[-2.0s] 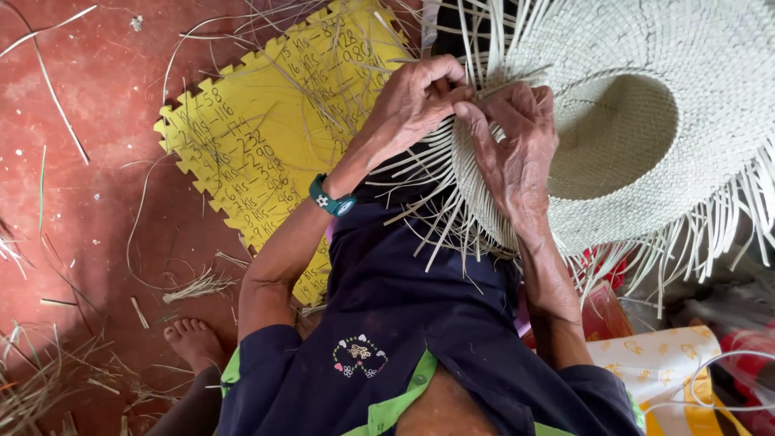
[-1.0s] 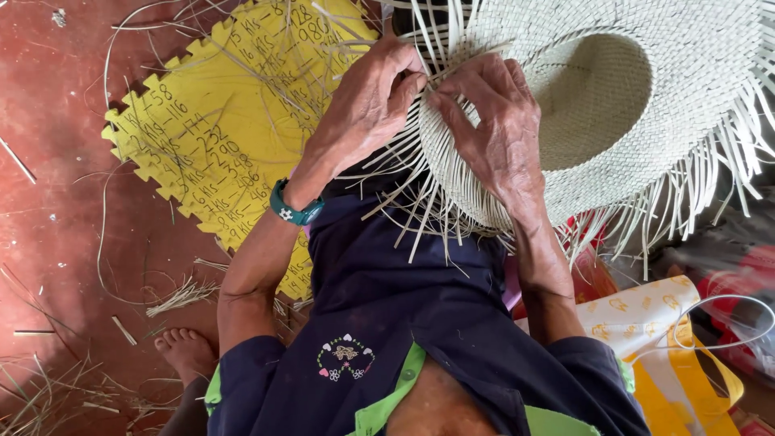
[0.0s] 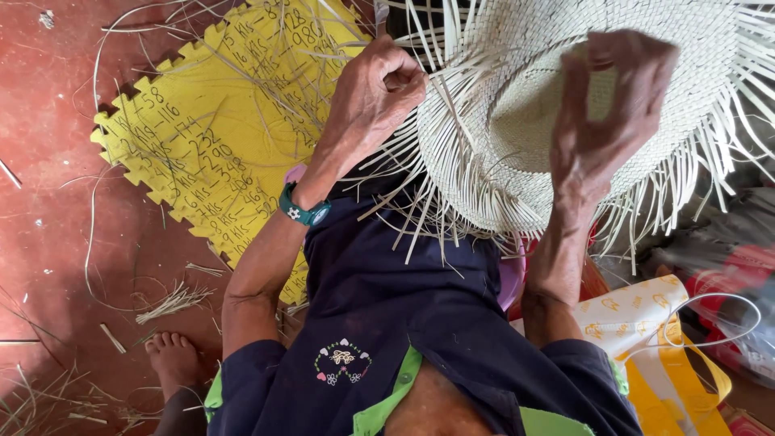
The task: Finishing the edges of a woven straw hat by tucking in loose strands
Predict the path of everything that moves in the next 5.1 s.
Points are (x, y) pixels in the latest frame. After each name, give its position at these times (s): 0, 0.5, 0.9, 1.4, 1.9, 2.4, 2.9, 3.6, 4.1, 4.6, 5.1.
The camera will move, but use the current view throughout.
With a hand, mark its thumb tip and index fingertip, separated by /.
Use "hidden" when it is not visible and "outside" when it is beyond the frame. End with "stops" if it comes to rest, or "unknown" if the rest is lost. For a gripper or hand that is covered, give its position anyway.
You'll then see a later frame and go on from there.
left hand: (426, 84)/(412, 92) (423, 82)/(416, 82) (422, 79)/(416, 83) (424, 84)/(421, 87) (430, 85)/(424, 90) (429, 81)/(423, 79) (433, 82)/(428, 90) (439, 81)/(426, 86) (438, 86)/(438, 71) (437, 88)/(435, 78) (440, 79)/(421, 95)
right hand: (557, 54)/(572, 46) (439, 73)/(428, 41) (430, 68)/(433, 71) (434, 75)/(434, 73) (436, 57)/(427, 57) (426, 72)/(431, 61) (439, 94)/(433, 93) unknown

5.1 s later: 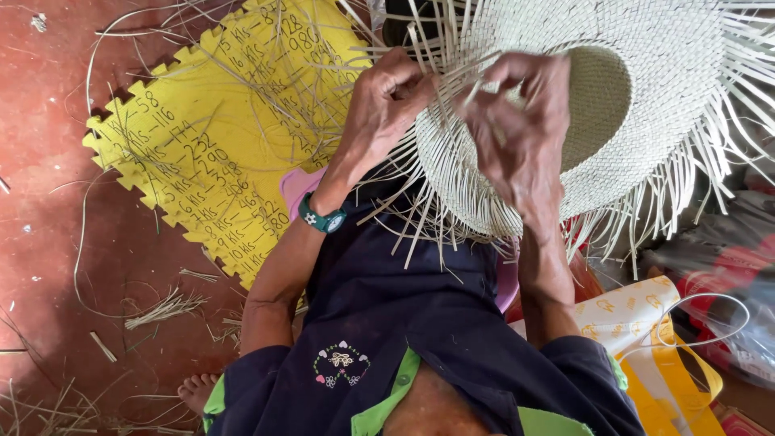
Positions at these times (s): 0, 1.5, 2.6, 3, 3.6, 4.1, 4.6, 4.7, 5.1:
left hand: (436, 87)/(418, 102) (432, 88)/(420, 90) (404, 100)/(428, 62) (408, 90)/(433, 62) (416, 85)/(417, 81) (328, 122)/(320, 124) (392, 87)/(383, 87) (402, 74)/(381, 91) (428, 102)/(412, 104)
right hand: (459, 93)/(463, 99) (439, 116)/(446, 103) (431, 105)/(441, 74) (434, 103)/(442, 75) (435, 102)/(441, 77) (429, 105)/(435, 80) (425, 107)/(433, 81) (426, 108)/(433, 83) (444, 115)/(444, 102)

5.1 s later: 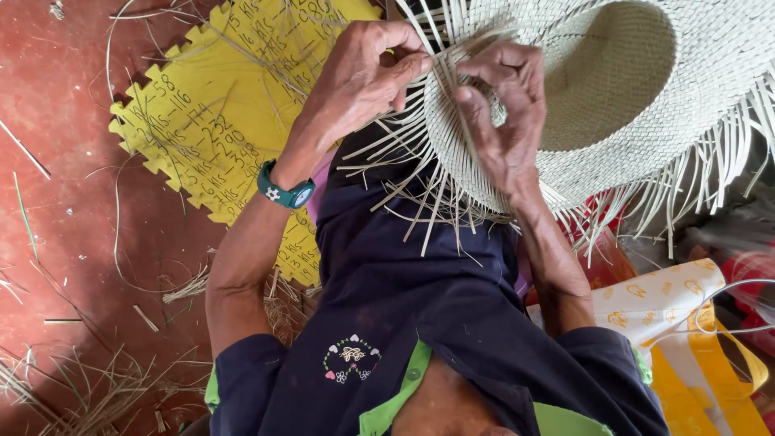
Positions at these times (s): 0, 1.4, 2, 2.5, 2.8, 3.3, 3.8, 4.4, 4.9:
left hand: (436, 71)/(419, 75) (428, 74)/(426, 78) (430, 83)/(431, 77) (440, 78)/(439, 70) (435, 65)/(426, 74) (437, 64)/(429, 64) (433, 77)/(425, 74) (439, 75)/(427, 79) (444, 67)/(439, 64)
right hand: (453, 85)/(454, 70) (439, 77)/(449, 73) (445, 60)/(452, 55) (445, 63)/(452, 61) (571, 11)/outside (444, 68)/(434, 39) (442, 56)/(439, 59) (442, 38)/(428, 35) (446, 51)/(444, 32)

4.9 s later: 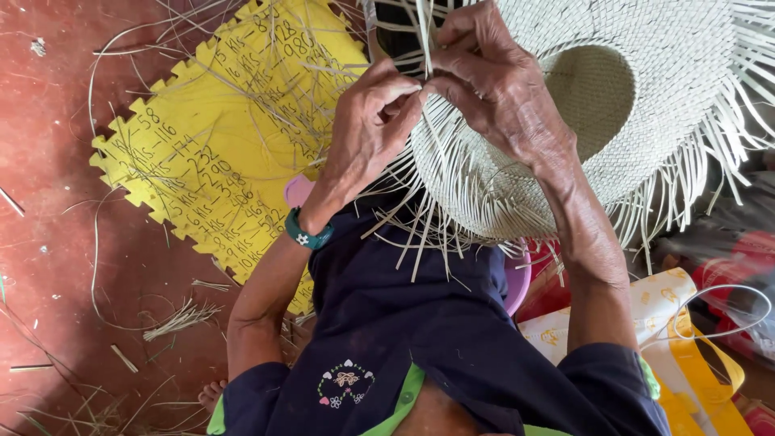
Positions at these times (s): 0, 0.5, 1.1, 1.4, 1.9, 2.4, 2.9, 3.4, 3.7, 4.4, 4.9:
left hand: (427, 99)/(423, 96) (424, 95)/(418, 98) (435, 95)/(423, 104) (434, 102)/(429, 95) (435, 101)/(415, 116) (436, 104)/(419, 65) (430, 102)/(430, 85) (429, 103)/(414, 101) (420, 104)/(409, 109) (417, 112)/(413, 113) (423, 110)/(419, 109)
right hand: (428, 85)/(425, 69) (430, 109)/(430, 102) unknown

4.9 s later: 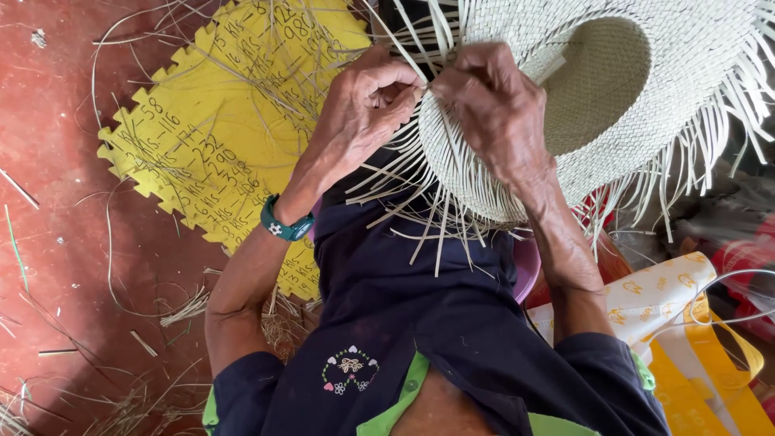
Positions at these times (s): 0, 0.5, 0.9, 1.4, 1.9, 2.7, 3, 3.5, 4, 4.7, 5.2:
left hand: (426, 96)/(421, 96) (424, 102)/(424, 92) (429, 87)/(421, 90) (428, 89)/(415, 92) (418, 80)/(418, 69) (423, 90)/(412, 93) (431, 86)/(427, 83) (435, 93)/(430, 90) (432, 83)/(429, 86) (440, 84)/(432, 83) (430, 90)/(430, 78)
right hand: (441, 77)/(449, 71) (429, 81)/(435, 78) (535, 13)/(531, 26) (435, 109)/(448, 100) (435, 68)/(435, 61) (429, 61)/(413, 57) (431, 69)/(430, 48) (416, 65)/(418, 45) (441, 116)/(430, 109) (495, 45)/(483, 26) (428, 69)/(437, 61)

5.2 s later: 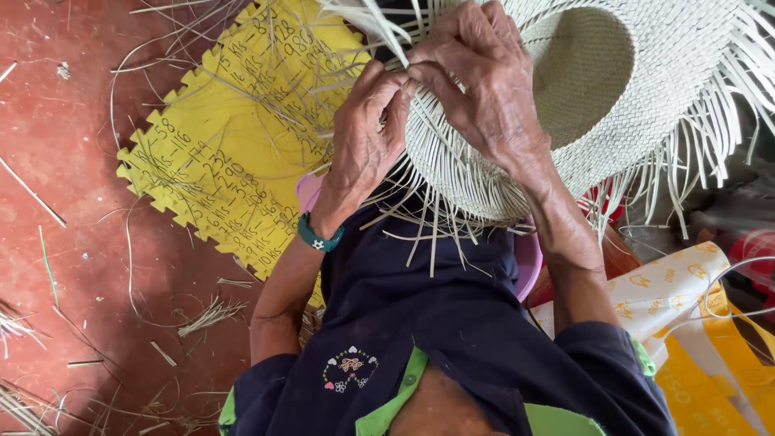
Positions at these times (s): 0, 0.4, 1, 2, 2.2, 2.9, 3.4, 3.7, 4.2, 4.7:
left hand: (411, 91)/(410, 79) (410, 94)/(410, 89) (415, 83)/(410, 81) (412, 86)/(406, 75) (414, 85)/(388, 62) (391, 70)/(393, 77) (414, 90)/(399, 87) (387, 83)/(381, 87) (412, 73)/(402, 72) (404, 84)/(397, 81)
right hand: (404, 71)/(413, 62) (407, 106)/(419, 101) (439, 142)/(423, 135) (413, 78)/(400, 57) (415, 87)/(417, 78) (414, 89)/(411, 68) (426, 107)/(418, 123) (426, 106)/(434, 108) (415, 90)/(425, 92) (415, 89)/(419, 87)

